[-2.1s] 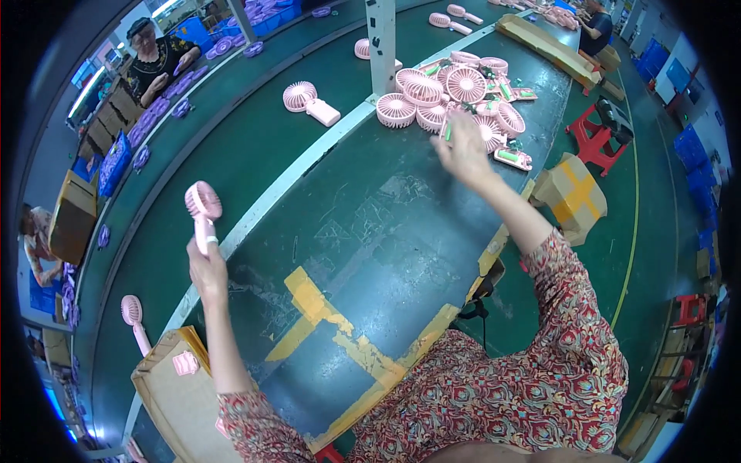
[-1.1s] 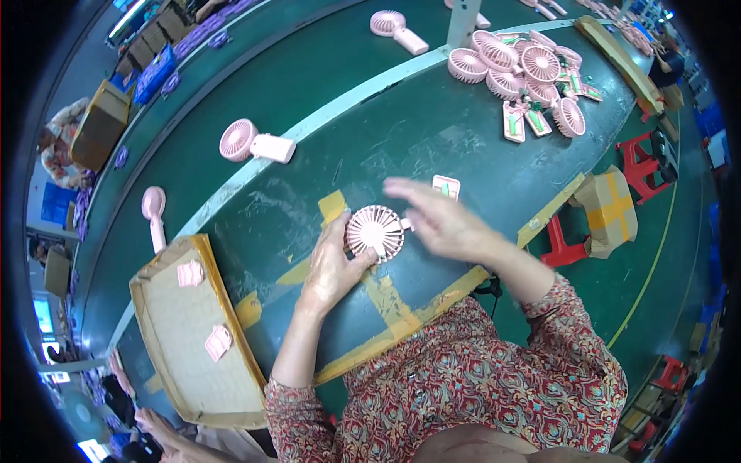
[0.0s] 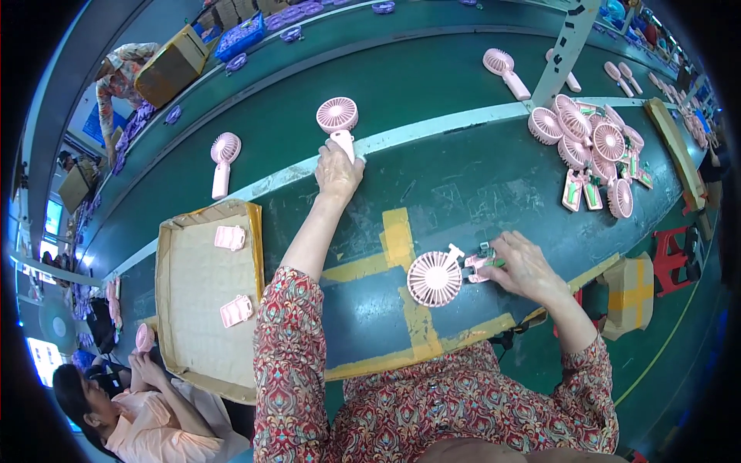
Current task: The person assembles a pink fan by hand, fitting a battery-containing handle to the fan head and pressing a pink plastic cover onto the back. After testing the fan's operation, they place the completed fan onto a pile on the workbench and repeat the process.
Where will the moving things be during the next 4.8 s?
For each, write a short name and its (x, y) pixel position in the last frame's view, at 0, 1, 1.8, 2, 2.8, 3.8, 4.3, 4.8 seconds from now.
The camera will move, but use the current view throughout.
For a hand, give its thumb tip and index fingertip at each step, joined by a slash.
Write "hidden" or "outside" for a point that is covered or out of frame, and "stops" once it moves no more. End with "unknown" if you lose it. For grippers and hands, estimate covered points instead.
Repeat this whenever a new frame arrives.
pink handheld fan: (339, 130) (373, 108) stops
round pink fan head: (434, 279) (446, 282) (398, 281) (383, 279) (390, 278) (404, 250) stops
pink fan handle with green battery: (484, 267) (485, 256) (472, 288) (466, 297) (438, 320) (434, 306) stops
left hand: (360, 161)/(333, 146) (444, 308)/(446, 247) (400, 296)/(379, 266) (385, 293)/(369, 260) (390, 272)/(377, 242) (411, 303)/(408, 292) stops
right hand: (488, 271)/(499, 250) (485, 266)/(493, 253) (458, 284)/(459, 284) (460, 271)/(453, 290) (421, 317)/(417, 315) (426, 286)/(419, 292) (436, 269)/(417, 287) (434, 275)/(419, 285)

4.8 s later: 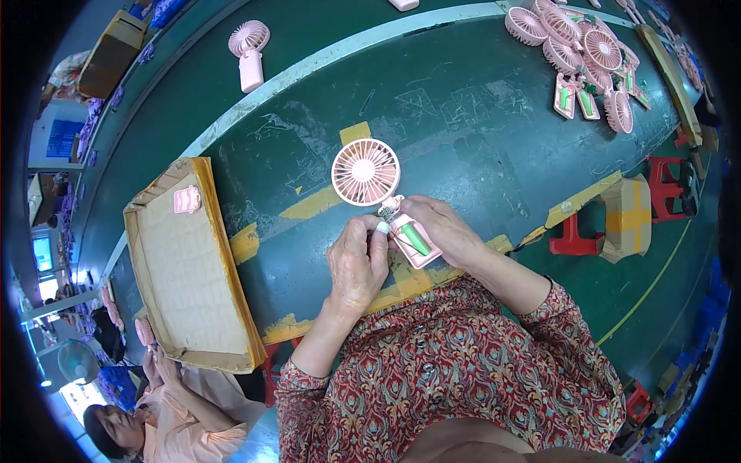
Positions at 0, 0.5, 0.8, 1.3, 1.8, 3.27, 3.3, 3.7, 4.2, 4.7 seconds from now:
round pink fan head: (366, 172) (365, 175) (365, 176) (364, 176) (363, 173) (371, 167) (372, 168) (373, 163) stops
pink fan handle with green battery: (411, 236) (411, 237) (411, 237) (412, 238) (411, 238) (413, 232) (412, 232) (415, 229) stops
left hand: (379, 230)/(375, 225) (382, 232)/(377, 226) (384, 232)/(378, 226) (387, 231)/(387, 214) (390, 238)/(397, 215) (395, 221)/(388, 204) (394, 219)/(388, 203) (392, 210)/(393, 199) (195, 190)/(185, 170) (198, 199)/(199, 197)
right hand: (407, 198)/(392, 211) (406, 205)/(390, 215) (407, 205)/(389, 214) (400, 228)/(385, 220) (402, 228)/(385, 212) (409, 199)/(399, 211) (409, 200)/(400, 212) (408, 196)/(396, 203) (411, 193)/(397, 201) (409, 201)/(395, 201)

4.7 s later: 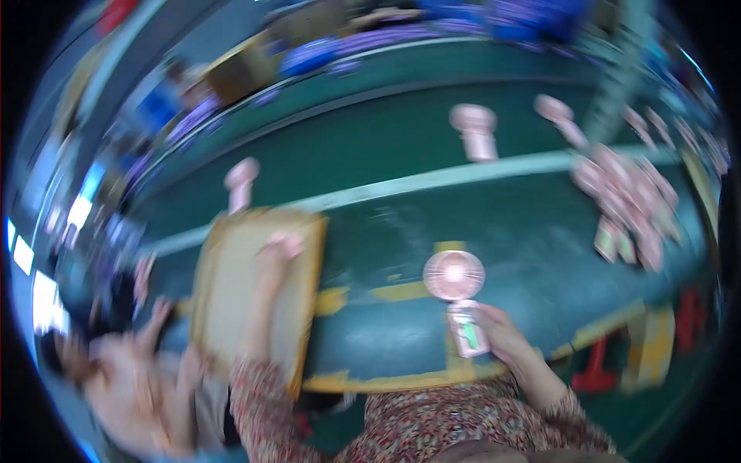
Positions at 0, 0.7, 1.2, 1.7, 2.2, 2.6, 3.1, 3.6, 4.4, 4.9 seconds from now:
pink fan handle with green battery: (468, 330) (454, 329) (457, 330) (463, 329) (460, 329) (456, 329) (457, 335) (457, 333) (453, 328) (460, 322)
pink plastic handle cover: (286, 244) (395, 248) (391, 269) (408, 285) (390, 280) (410, 306) (444, 327) (444, 327) (447, 327) (457, 323)
left hand: (288, 248)/(289, 247) (384, 253)/(388, 253) (380, 279)/(385, 267) (404, 298)/(407, 275) (390, 302)/(374, 275) (411, 328)/(393, 317) (445, 353)/(429, 315) (444, 354)/(431, 318) (448, 355)/(436, 319) (469, 349)/(444, 317)
right hand: (471, 311)/(459, 309) (452, 307)/(440, 313) (460, 314)/(449, 309) (467, 311)/(454, 309) (466, 310)/(453, 306) (462, 310)/(450, 306) (460, 310)/(450, 301) (458, 320)/(447, 301) (454, 318)/(447, 302) (463, 311)/(455, 299)

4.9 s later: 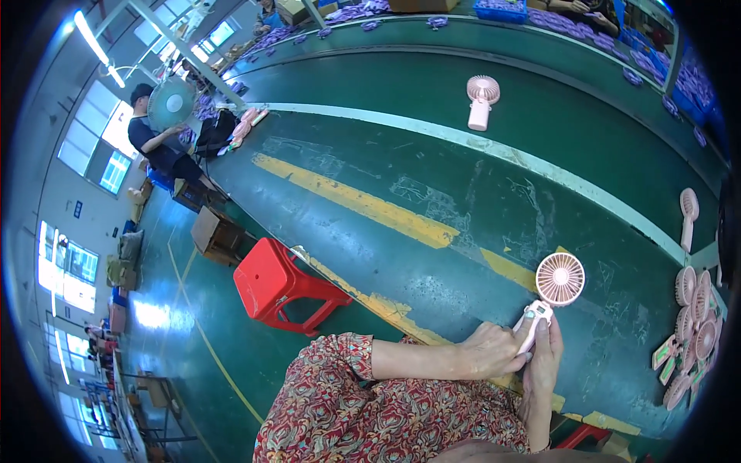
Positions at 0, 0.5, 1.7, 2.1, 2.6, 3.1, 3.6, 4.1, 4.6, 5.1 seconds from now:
round pink fan head: (560, 279) (558, 275) (564, 277) (565, 276) (564, 275) (555, 266) (564, 276) (567, 277) (575, 292) (571, 282)
pink fan handle with green battery: (534, 328) (531, 324) (538, 321) (539, 319) (538, 318) (523, 313) (528, 324) (525, 327) (528, 331) (531, 324)
pink plastic handle cover: (530, 326) (527, 323) (534, 320) (537, 318) (536, 316) (519, 312) (522, 322) (522, 327) (527, 332) (528, 324)
left hand: (523, 357)/(525, 314) (520, 351)/(521, 313) (520, 354)/(529, 312) (529, 346)/(534, 306) (527, 343)/(532, 306) (510, 336)/(519, 299) (514, 344)/(524, 307) (527, 324)/(521, 318) (526, 345)/(524, 328) (522, 345)/(537, 306)

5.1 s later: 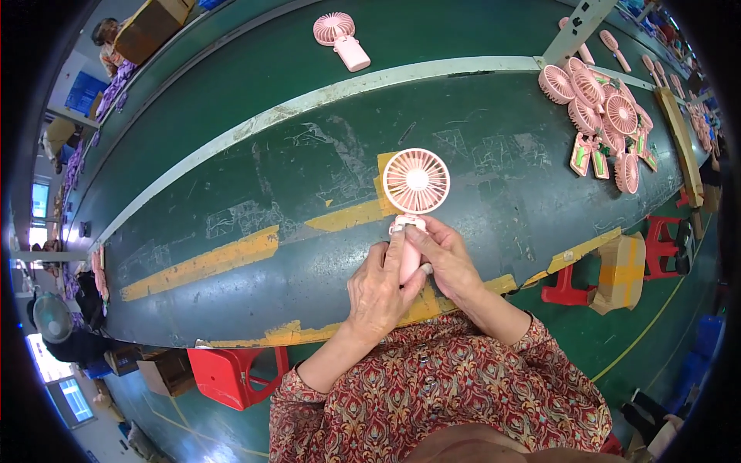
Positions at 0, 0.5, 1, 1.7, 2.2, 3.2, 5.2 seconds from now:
round pink fan head: (416, 181) (401, 183) (407, 184) (410, 185) (424, 185) (411, 189) (404, 196)
pink fan handle with green battery: (408, 249) (403, 250) (408, 253) (411, 253) (421, 254) (420, 258) (409, 263)
pink plastic handle cover: (408, 249) (399, 251) (404, 253) (407, 253) (379, 225) (360, 227) (404, 261)
left hand: (419, 272)/(397, 232) (409, 268)/(387, 230) (415, 277)/(392, 238) (418, 276)/(395, 238) (379, 246)/(376, 216) (404, 244)/(406, 234) (412, 279)/(388, 248)
right hand: (412, 230)/(401, 220) (414, 240)/(402, 220) (416, 251)/(409, 223) (421, 241)/(410, 220) (432, 230)/(412, 227) (425, 239)/(408, 230) (418, 260)/(403, 224)

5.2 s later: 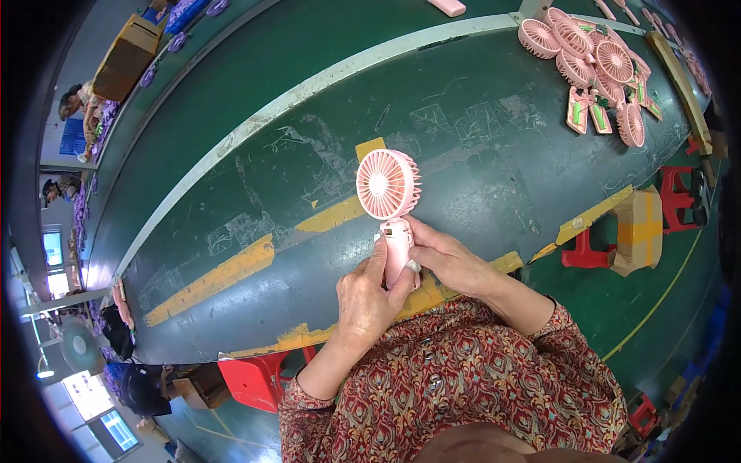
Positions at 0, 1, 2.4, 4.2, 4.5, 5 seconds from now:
round pink fan head: (388, 184) (393, 183) (435, 152) outside stops
pink fan handle with green battery: (403, 253) (400, 255) (413, 233) (345, 21) stops
pink plastic handle cover: (396, 252) (395, 255) (411, 234) (346, 20) stops
left hand: (409, 269)/(380, 240) (406, 276)/(379, 240) (412, 253)/(412, 244) (361, 105)/(341, 87) (363, 97)/(343, 80) (343, 98)/(326, 83)
right hand: (410, 250)/(391, 213) (404, 250)/(397, 214) (413, 217)/(401, 199) (534, 193)/(536, 187) (535, 189)/(539, 182) (519, 194)/(525, 179)

